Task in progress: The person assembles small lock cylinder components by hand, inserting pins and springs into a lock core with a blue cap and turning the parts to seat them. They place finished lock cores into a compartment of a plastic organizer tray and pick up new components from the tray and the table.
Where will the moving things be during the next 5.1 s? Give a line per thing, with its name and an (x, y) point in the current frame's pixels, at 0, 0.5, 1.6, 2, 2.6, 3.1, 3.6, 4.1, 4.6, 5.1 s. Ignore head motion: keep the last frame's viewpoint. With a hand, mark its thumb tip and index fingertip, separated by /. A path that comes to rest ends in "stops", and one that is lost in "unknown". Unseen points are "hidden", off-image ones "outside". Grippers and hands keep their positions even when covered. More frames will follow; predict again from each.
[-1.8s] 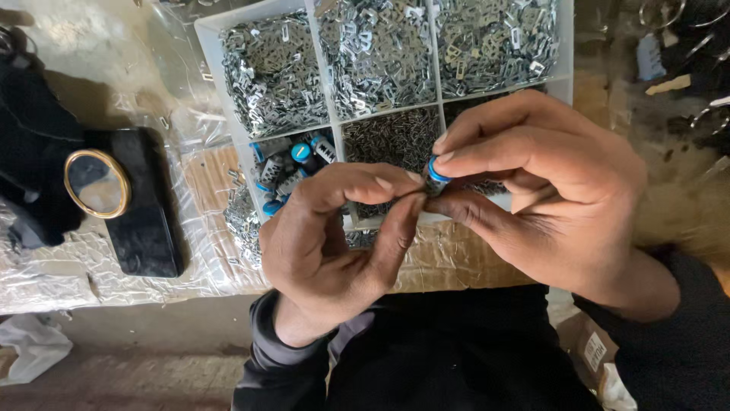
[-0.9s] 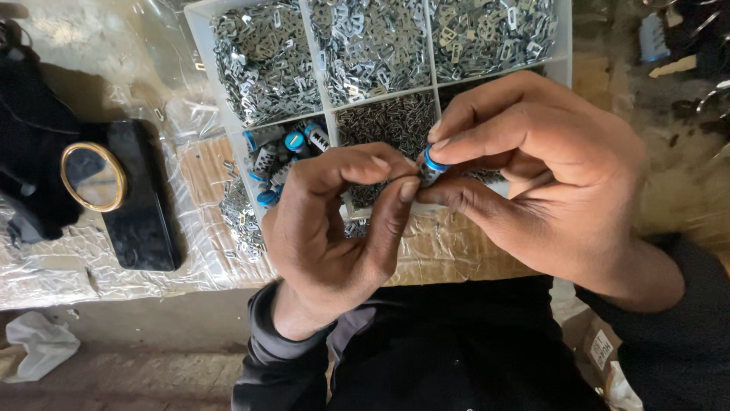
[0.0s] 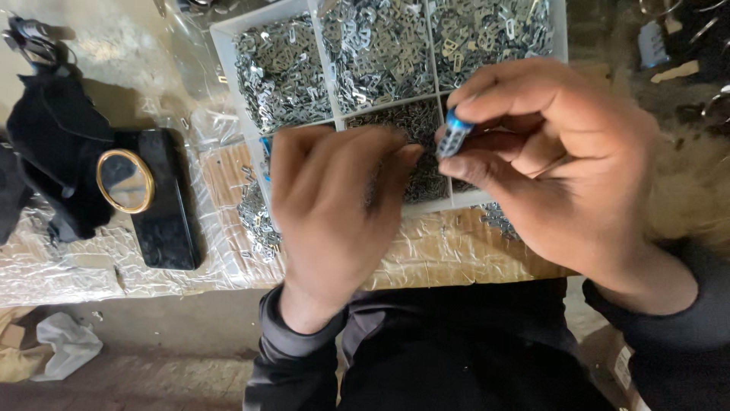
blue-capped lock core: (454, 135) (450, 150) (499, 281) (535, 326) (504, 317) (584, 292) (607, 235) (511, 332) (442, 348) (440, 332)
pair of black-headed keys on a ring: hidden hidden hidden hidden hidden (354, 393) (573, 247) (584, 242) stops
left hand: (416, 160)/(398, 146) (416, 173)/(398, 173) (359, 228)/(364, 210) outside outside (335, 336)/(347, 335) (476, 266)/(482, 249) (353, 294)/(359, 279) (331, 271)/(314, 240) (361, 285)/(323, 249)
right hand: (450, 152)/(463, 112) (454, 165)/(462, 133) (497, 308)/(507, 271) (525, 338)/(547, 318) (494, 327)/(512, 309) (560, 312)/(598, 292) (586, 262)/(645, 230) (507, 355)/(519, 321) (447, 360)/(440, 326) (448, 356)/(442, 324)

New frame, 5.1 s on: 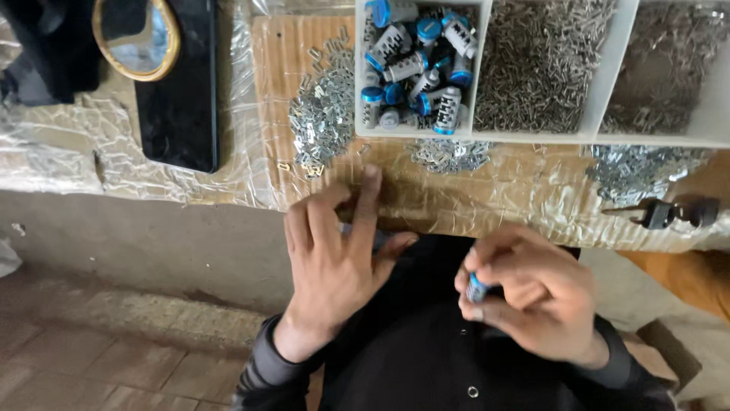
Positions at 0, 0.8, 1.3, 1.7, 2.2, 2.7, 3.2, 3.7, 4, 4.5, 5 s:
blue-capped lock core: (476, 289) (516, 278) (431, 297) (430, 316) (428, 309) (487, 289) (519, 279) (492, 270) (486, 267) (546, 297) (520, 301)
left hand: (392, 229)/(360, 182) (512, 277)/(515, 271) (426, 298)/(419, 283) (420, 328)/(410, 301) (430, 332)/(424, 273) (359, 228)/(364, 212) (449, 268)/(462, 272) (467, 265)/(481, 263) (466, 288)/(477, 278) (471, 214)/(459, 165) (481, 245)/(466, 181)
right hand: (477, 314)/(483, 281) (512, 294)/(526, 260) (444, 310)/(432, 275) (443, 332)/(426, 297) (444, 328)/(416, 287) (492, 311)/(488, 267) (515, 299)/(529, 261) (493, 289)/(499, 251) (491, 297)/(493, 262) (542, 317)/(549, 276) (520, 313)/(528, 281)

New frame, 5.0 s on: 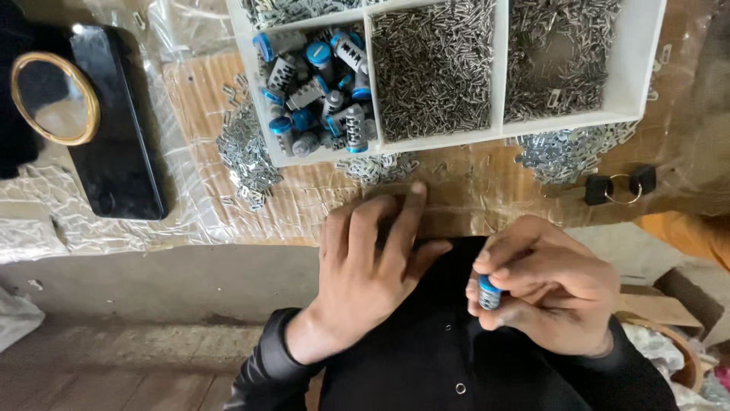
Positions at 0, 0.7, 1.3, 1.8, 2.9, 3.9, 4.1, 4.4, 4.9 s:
blue-capped lock core: (489, 293) (483, 267) (457, 288) (491, 283) (554, 286) (630, 265) (635, 257) (577, 250) (490, 273)
left hand: (447, 242)/(416, 184) (353, 239)/(365, 235) (454, 302)/(467, 299) (397, 244)/(398, 243) (450, 233)/(474, 215) outside outside outside (381, 267)/(388, 260)
right hand: (491, 305)/(494, 272) (487, 292)/(493, 241) (464, 311)/(456, 283) (499, 304)/(497, 262) (555, 306)/(568, 272) (626, 285)/(651, 259) (627, 277)/(657, 247) (571, 268)/(594, 244) (491, 293)/(499, 247)

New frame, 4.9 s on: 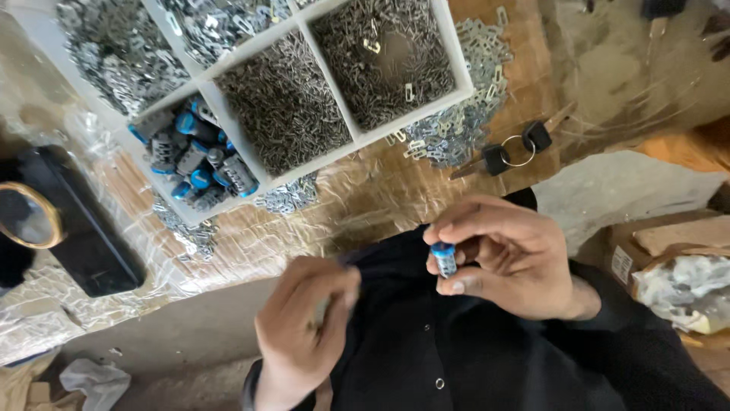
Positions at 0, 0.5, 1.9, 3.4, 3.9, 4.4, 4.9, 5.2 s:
blue-capped lock core: (445, 259) (453, 253) (457, 246) (507, 266) (434, 248) (449, 246) (470, 270) (501, 186)
pair of black-headed keys on a ring: (517, 150) (517, 150) (517, 150) (517, 150) (517, 150) (517, 150) (517, 150) (501, 147)
left hand: (345, 278)/(345, 272) (439, 260)/(440, 262) (447, 267)/(442, 262) (424, 227)/(398, 189) (423, 269)/(410, 264) (450, 264)/(434, 261) (482, 292)/(457, 244) (445, 186)/(453, 159)
right hand: (453, 277)/(445, 233) (464, 271)/(457, 236) (469, 263)/(461, 229) (508, 276)/(510, 240) (441, 270)/(436, 233) (458, 270)/(457, 229) (489, 285)/(473, 256) (518, 195)/(499, 170)

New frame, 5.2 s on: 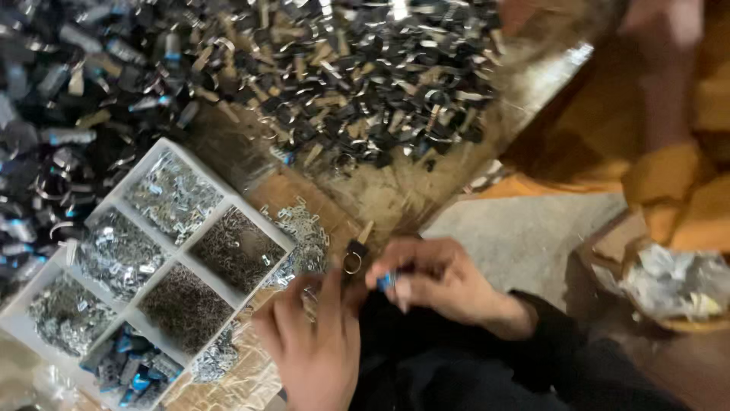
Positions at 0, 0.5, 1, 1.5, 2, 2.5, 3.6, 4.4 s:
blue-capped lock core: (387, 281) (306, 360) (370, 361) hidden hidden hidden hidden hidden
pair of black-headed keys on a ring: (351, 261) (274, 400) outside hidden hidden hidden hidden hidden
blue-capped lock core: hidden hidden hidden hidden hidden (222, 305) (224, 278) (234, 287)
left hand: (355, 297)/(342, 278) (305, 357)/(290, 354) (370, 377)/(357, 382) outside (186, 356)/(141, 348) (224, 336)/(183, 332) (219, 301)/(201, 306) (202, 308)/(174, 329)
right hand: (401, 282)/(380, 270) (321, 355)/(312, 347) (382, 344)/(376, 345) (414, 350)/(408, 347) (331, 342)/(276, 276) (236, 284)/(217, 281) (238, 279)/(214, 257) (246, 288)/(229, 270)

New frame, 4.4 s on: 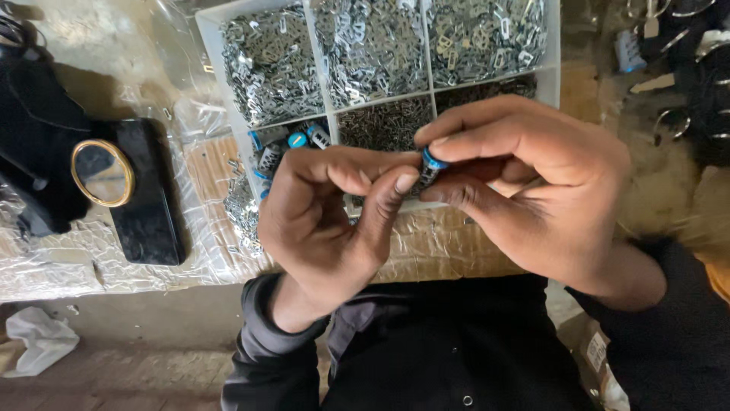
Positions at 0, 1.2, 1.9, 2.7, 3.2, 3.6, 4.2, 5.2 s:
blue-capped lock core: (431, 167) (436, 147) (449, 135) (433, 169) (439, 149) (433, 160) (420, 166) (423, 164)
left hand: (404, 169)/(364, 170) (406, 169)/(380, 156) (411, 151)/(400, 141) (401, 184)/(374, 170) (380, 153)/(351, 128) (398, 174)/(366, 155) (422, 181)/(382, 181) (425, 174)/(387, 159)
right hand: (437, 175)/(446, 147) (442, 161)/(449, 119) (446, 155)/(457, 107) (447, 178)/(445, 148) (448, 162)/(450, 118) (445, 170)/(445, 132) (446, 164)/(429, 155) (437, 170)/(440, 151)

